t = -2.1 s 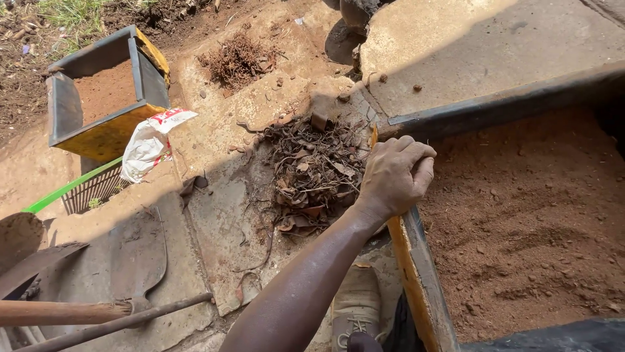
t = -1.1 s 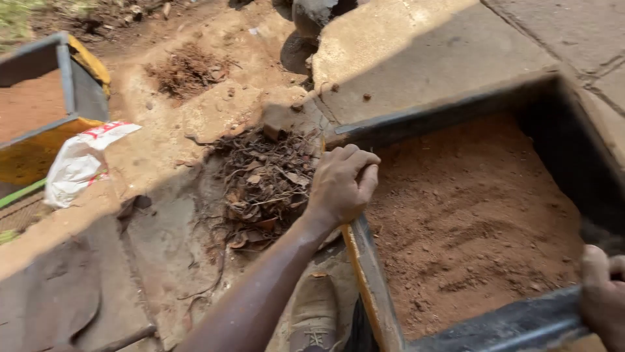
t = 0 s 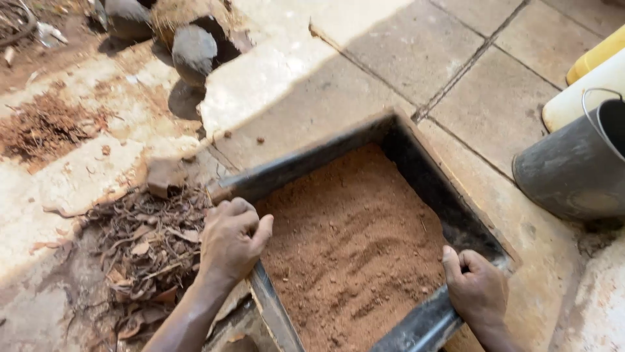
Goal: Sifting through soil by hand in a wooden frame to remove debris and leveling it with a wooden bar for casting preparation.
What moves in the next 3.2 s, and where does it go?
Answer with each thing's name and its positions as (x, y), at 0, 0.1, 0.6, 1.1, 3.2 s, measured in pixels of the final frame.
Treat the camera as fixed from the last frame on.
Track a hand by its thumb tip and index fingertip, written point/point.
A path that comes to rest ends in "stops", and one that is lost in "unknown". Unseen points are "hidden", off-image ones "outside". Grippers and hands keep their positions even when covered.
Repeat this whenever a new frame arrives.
black and yellow wooden frame box filled with soil: (356, 249) (358, 244) (360, 243) (346, 240) (343, 240)
left hand: (267, 218)/(255, 239) (264, 220)/(261, 224) (269, 217)/(262, 231) (254, 219)/(256, 225) (248, 242)/(253, 244)
right hand: (452, 251)/(463, 285) (452, 250)/(462, 285) (449, 252)/(459, 286) (443, 251)/(449, 279) (263, 226)/(286, 264)

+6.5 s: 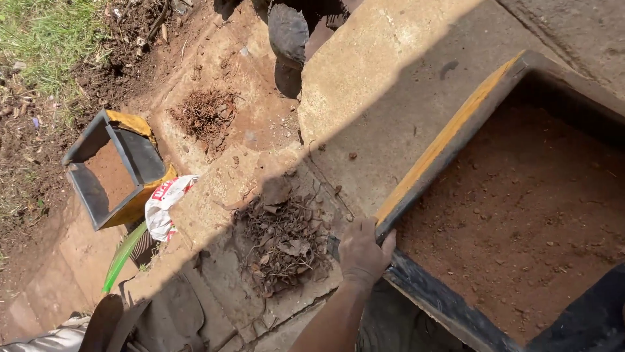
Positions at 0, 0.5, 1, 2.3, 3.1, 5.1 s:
black and yellow wooden frame box filled with soil: (518, 220) (526, 248) (506, 287) outside outside outside
left hand: (395, 235)/(375, 223) (396, 218)/(376, 210) (407, 212)/(388, 207) (355, 306)/(349, 285) (397, 344)/(388, 323) unknown

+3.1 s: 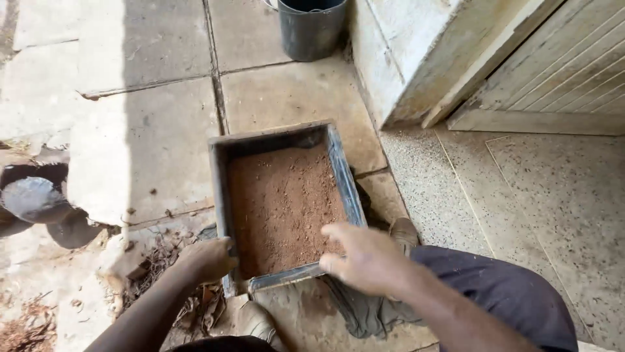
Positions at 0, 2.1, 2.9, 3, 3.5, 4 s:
black and yellow wooden frame box filled with soil: (285, 205) (272, 348) outside outside outside (247, 340)
right hand: (329, 264)/(328, 233) outside/(279, 316) outside/(300, 312) outside/(298, 320) outside/(288, 347) outside

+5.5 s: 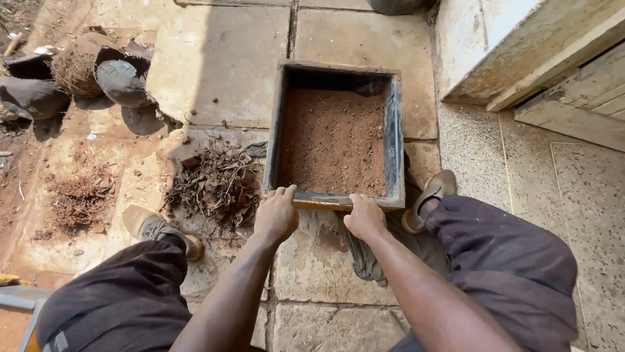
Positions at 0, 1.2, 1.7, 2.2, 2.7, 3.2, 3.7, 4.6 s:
black and yellow wooden frame box filled with soil: (335, 139) (337, 205) stops
left hand: (288, 206)/(294, 186) (289, 236)/(289, 228) (274, 169)/(276, 162) (272, 158)/(276, 157) (265, 165)/(272, 163) (267, 161)/(277, 160) (278, 164)/(288, 164) (278, 165)/(284, 162)
right hand: (348, 212)/(351, 194) (343, 249)/(341, 249) (379, 227)/(377, 228) (397, 185)/(404, 182) (365, 194)/(366, 188) (363, 179)/(365, 198) (360, 179)/(362, 184) (372, 189)/(380, 183)

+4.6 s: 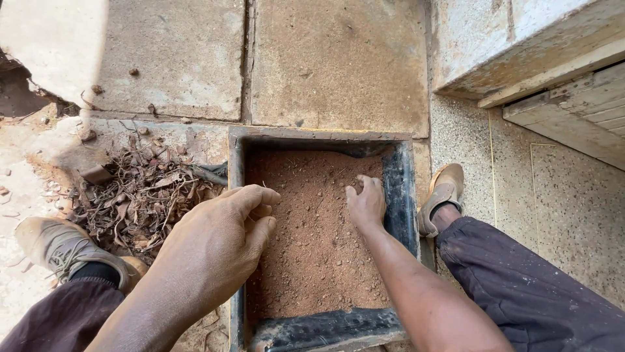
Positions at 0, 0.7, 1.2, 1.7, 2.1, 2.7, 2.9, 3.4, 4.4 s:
left hand: (266, 224)/(269, 210) (265, 215)/(270, 202) (259, 210)/(266, 197) (267, 215)/(272, 194) (270, 211)/(272, 198) (270, 212)/(272, 197) (265, 210)/(267, 191) (271, 207)/(271, 190) (277, 213)/(276, 197)
right hand: (350, 191)/(356, 182) (314, 230)/(308, 225) (296, 239)/(300, 221) (280, 237)/(276, 210) (317, 266)/(307, 261) (344, 278)/(336, 259) (336, 302)/(329, 277) (316, 290)/(310, 286) (379, 217)/(383, 196)

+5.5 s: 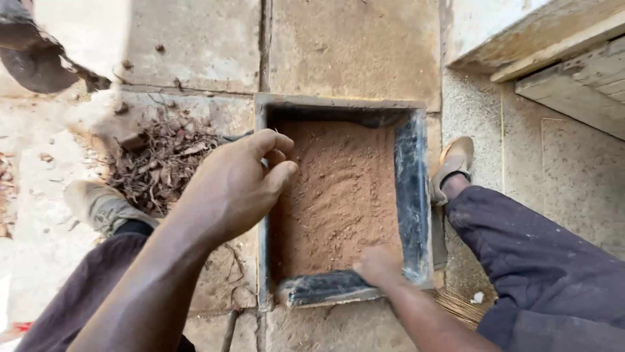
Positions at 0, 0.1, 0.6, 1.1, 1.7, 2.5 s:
left hand: (291, 168)/(289, 155) (291, 170)/(288, 158) (285, 172)/(282, 158) (281, 180)/(280, 166) (276, 182)/(276, 167) (281, 178)/(281, 163)
right hand: (362, 266)/(369, 268) (336, 269)/(337, 272) (316, 261)/(310, 263) (300, 267)/(299, 269) (297, 271)/(308, 270) (369, 239)/(373, 242)

